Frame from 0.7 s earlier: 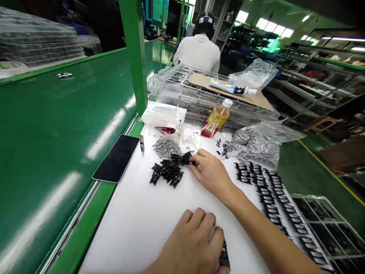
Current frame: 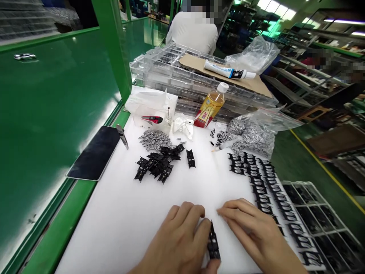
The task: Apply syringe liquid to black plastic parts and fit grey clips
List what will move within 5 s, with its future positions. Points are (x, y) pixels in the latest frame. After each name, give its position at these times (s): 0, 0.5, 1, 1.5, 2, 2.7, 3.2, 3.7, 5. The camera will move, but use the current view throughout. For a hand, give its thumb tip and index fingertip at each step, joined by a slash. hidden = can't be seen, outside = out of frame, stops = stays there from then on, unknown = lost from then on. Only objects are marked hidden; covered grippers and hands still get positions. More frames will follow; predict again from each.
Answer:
black plastic part: (213, 242) (209, 234) (210, 234) (210, 233) (209, 233) (207, 231) (209, 233) (210, 234) (212, 236)
small grey clip: (218, 212) (223, 213) (213, 234) (212, 234) (212, 234) (210, 233) (211, 233) (213, 235) (215, 239)
small grey clip: hidden hidden hidden hidden hidden (232, 142) (247, 181) (227, 225) (212, 234)
left hand: (215, 257)/(209, 229) (206, 247)/(210, 226) (208, 244)/(211, 225) (208, 244)/(212, 227) (209, 244)/(212, 226) (198, 236)/(210, 218) (201, 244)/(208, 224) (208, 244)/(212, 223) (205, 255)/(227, 224)
right hand: (228, 218)/(216, 213) (230, 216)/(225, 220) (223, 236)/(213, 237) (222, 238)/(215, 243) (222, 237)/(218, 247) (229, 144)/(231, 143) (251, 185)/(245, 184) (235, 228)/(229, 230) (229, 239)/(218, 213)

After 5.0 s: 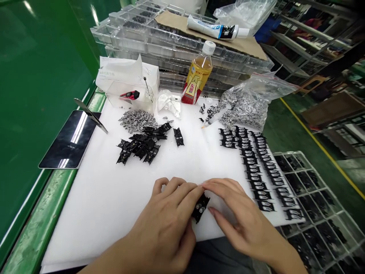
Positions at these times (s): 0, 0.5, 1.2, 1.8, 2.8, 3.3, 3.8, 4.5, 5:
clear syringe with orange needle: (216, 118) (216, 118) (216, 118) (216, 118) (215, 117) (241, 154) (279, 210) (251, 215) (246, 215)
black plastic part: (200, 207) (199, 202) (202, 199) (205, 199) (231, 153) stops
black plastic part: (179, 137) (179, 137) (179, 137) (179, 137) (176, 134) (191, 179) (191, 195) (199, 212) (199, 212)
small grey clip: (201, 210) (200, 205) (201, 200) (207, 201) hidden hidden hidden hidden hidden
small grey clip: (198, 205) (199, 200) (201, 196) (206, 196) hidden hidden hidden hidden hidden
left hand: (191, 225)/(212, 195) (193, 211)/(200, 215) (188, 206)/(201, 203) (192, 207)/(201, 205) (181, 161)/(194, 152) (197, 192)/(187, 209) (192, 211)/(191, 184) (197, 220)/(201, 200) (198, 218)/(201, 198)
right hand: (216, 208)/(204, 187) (216, 209)/(202, 199) (217, 207)/(206, 197) (223, 201)/(214, 192) (212, 122)/(213, 110) unknown

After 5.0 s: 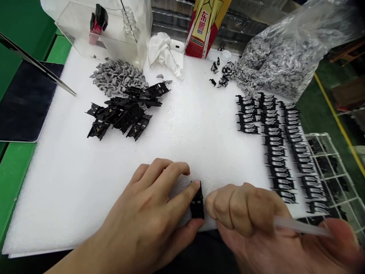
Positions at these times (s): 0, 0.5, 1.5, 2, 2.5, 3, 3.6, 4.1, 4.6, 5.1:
clear syringe with orange needle: (270, 220) (274, 224) (277, 227) (279, 230) (278, 231) (287, 235) (282, 242) (274, 244) (270, 221) (268, 224)
right hand: (350, 208)/(276, 237) (361, 226)/(278, 242) (352, 233)/(277, 241) outside/(284, 253) (354, 244)/(281, 254) outside/(285, 253) outside/(285, 263) outside/(271, 265) outside/(276, 237) (343, 214)/(270, 239)

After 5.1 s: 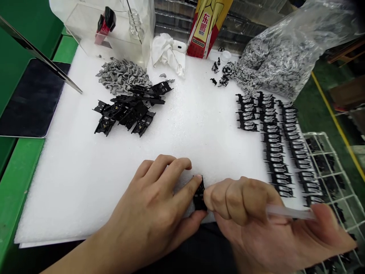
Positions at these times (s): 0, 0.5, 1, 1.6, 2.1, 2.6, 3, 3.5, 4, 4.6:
clear syringe with orange needle: (266, 209) (265, 213) (266, 213) (268, 217) (262, 227) (272, 225) (274, 224) (259, 224) (220, 57) (218, 59)
left hand: (201, 206)/(203, 179) (200, 206)/(203, 179) (199, 205)/(202, 179) (199, 206)/(201, 180) (200, 207)/(202, 180) (202, 210)/(201, 182) (202, 208)/(201, 180) (200, 207)/(201, 180) (201, 211)/(193, 183) (187, 186)/(182, 185)
right hand: (331, 196)/(268, 224) (350, 212)/(272, 230) (344, 217)/(272, 233) (336, 226)/(274, 238) (345, 247)/(260, 243) (336, 238)/(269, 243) (331, 237)/(270, 243) (353, 258)/(264, 255) outside/(213, 27) (150, 79)/(156, 72)

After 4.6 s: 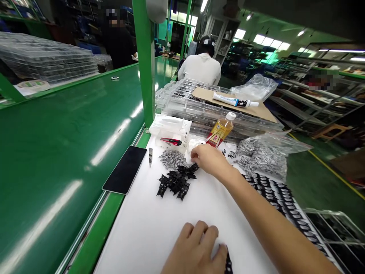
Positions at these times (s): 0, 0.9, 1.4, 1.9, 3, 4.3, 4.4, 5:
small grey clip: (192, 159) (238, 238) (243, 253) (235, 266) (234, 265) (233, 266) (233, 266) (236, 263)
small grey clip: hidden hidden hidden hidden hidden (242, 158) (249, 167) (251, 248)
left hand: (221, 253)/(218, 250) outside/(230, 249) outside/(233, 246) stops
right hand: (191, 160)/(193, 155) (243, 243)/(241, 242) (252, 257)/(246, 256) (246, 268)/outside (246, 268)/outside (242, 159)/(245, 160) (249, 170)/(250, 171) (258, 256)/(253, 249)

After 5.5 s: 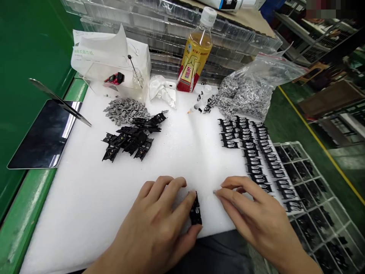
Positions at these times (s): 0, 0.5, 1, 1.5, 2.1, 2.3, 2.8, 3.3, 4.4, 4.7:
black plastic part: (195, 209) (194, 210) (193, 210) (198, 212) (195, 206) (195, 206) (195, 206) (197, 206) (197, 205) (210, 191)
small grey clip: (197, 210) (196, 210) (197, 213) (198, 215) (195, 210) (195, 210) (195, 209) (196, 209) (195, 208) (211, 194)
small grey clip: (215, 192) (196, 215) hidden hidden (194, 203) (194, 203) (195, 204) (195, 203) (194, 203) (211, 188)
left hand: (194, 219)/(196, 196) (196, 219)/(196, 197) (193, 219)/(195, 197) (189, 222)/(208, 199) (190, 215)/(198, 213) (189, 217)/(196, 214) (189, 217)/(198, 213) (189, 223)/(199, 214) (186, 216)/(198, 212) (186, 216)/(195, 205)
right hand: (225, 199)/(215, 193) (210, 219)/(200, 218) (207, 214)/(197, 220) (215, 213)/(204, 194) (213, 215)/(197, 204) (214, 215)/(197, 203) (213, 219)/(197, 204) (214, 218)/(200, 208) (215, 210)/(200, 200) (230, 192)/(222, 182)

